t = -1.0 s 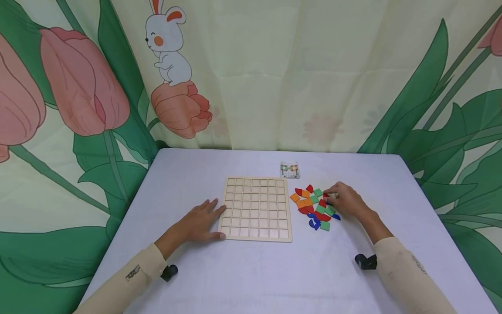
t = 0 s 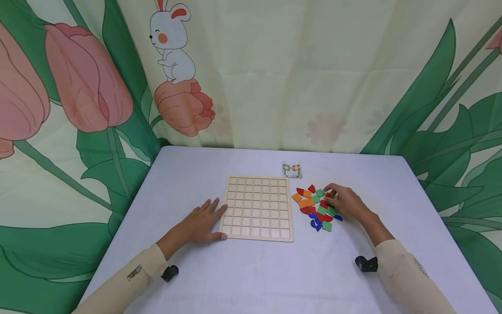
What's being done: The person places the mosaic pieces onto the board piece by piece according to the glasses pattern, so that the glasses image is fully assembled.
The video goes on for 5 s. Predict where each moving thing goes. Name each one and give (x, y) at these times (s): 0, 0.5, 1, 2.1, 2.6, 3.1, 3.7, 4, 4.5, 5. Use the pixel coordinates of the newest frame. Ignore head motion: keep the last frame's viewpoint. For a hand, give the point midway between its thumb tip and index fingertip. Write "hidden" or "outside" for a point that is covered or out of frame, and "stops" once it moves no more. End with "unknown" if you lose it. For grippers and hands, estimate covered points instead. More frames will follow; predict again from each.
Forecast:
red quarter-circle mosaic piece: (328, 194) (324, 192) (313, 190) (288, 190) (282, 188) stops
right hand: (328, 197) (323, 195) (310, 195) (287, 192) (281, 190) (284, 190) (285, 192) (285, 192) (285, 192) (293, 189)

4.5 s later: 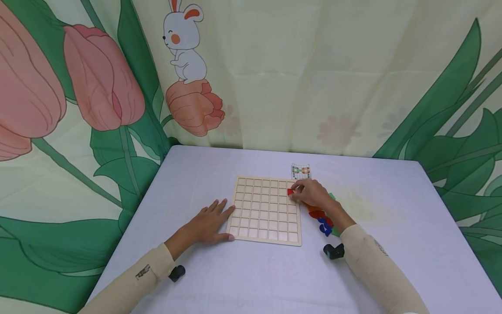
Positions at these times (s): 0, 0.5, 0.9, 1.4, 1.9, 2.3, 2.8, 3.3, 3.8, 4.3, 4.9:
orange square mosaic piece: (306, 201) (306, 201) (306, 201) (305, 201) (305, 200) (304, 201) (303, 200) (300, 197) (297, 194) (293, 193) (292, 191)
right hand: (294, 194) (303, 192) (310, 197) (308, 200) (307, 202) (305, 202) (305, 201) (303, 199) (299, 196) (295, 196) (295, 192)

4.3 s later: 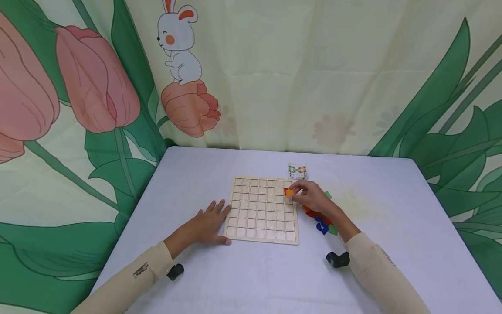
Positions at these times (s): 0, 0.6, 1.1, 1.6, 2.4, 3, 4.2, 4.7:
orange square mosaic piece: (290, 192) (288, 190) (285, 190) (284, 191) stops
right hand: (292, 195) (291, 191) (288, 191) (285, 192) (283, 192) (283, 193) (312, 186) (321, 191)

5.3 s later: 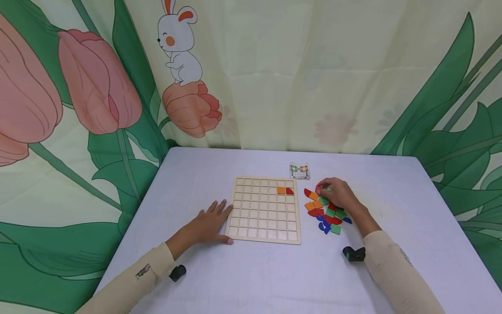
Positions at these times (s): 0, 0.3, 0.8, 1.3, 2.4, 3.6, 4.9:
red quarter-circle mosaic piece: (318, 188) (316, 188) (313, 189) (308, 190) (294, 188) (281, 190) (273, 189)
right hand: (321, 190) (318, 190) (314, 193) (308, 192) (293, 192) (282, 193) (276, 192)

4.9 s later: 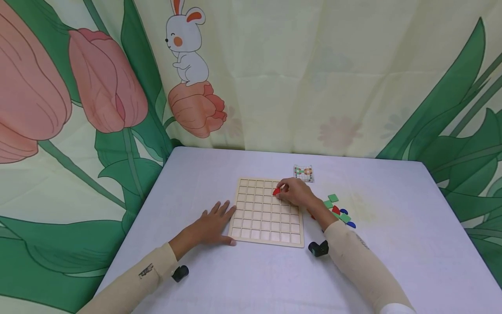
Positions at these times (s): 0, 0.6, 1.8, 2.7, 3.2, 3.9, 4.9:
orange square mosaic piece: (312, 202) (312, 202) (312, 202) (312, 201) (313, 199) (309, 198) (298, 200)
right hand: (280, 194) (281, 194) (314, 199) (314, 202) (313, 201) (308, 202) (300, 201)

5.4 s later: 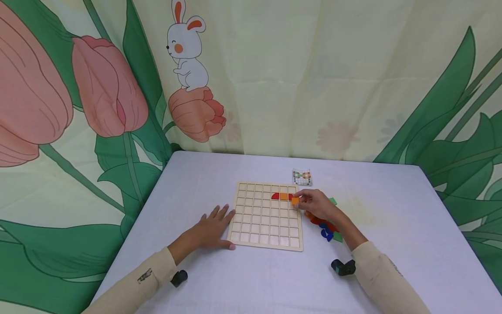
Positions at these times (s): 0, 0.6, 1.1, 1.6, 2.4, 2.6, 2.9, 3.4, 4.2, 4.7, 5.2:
orange square mosaic piece: (295, 201) (289, 200) (281, 202) (275, 203) stops
right hand: (297, 203) (291, 202) (283, 203) (277, 205) (278, 206) (278, 206) (279, 206) (282, 203) (307, 194) (306, 197) (303, 198)

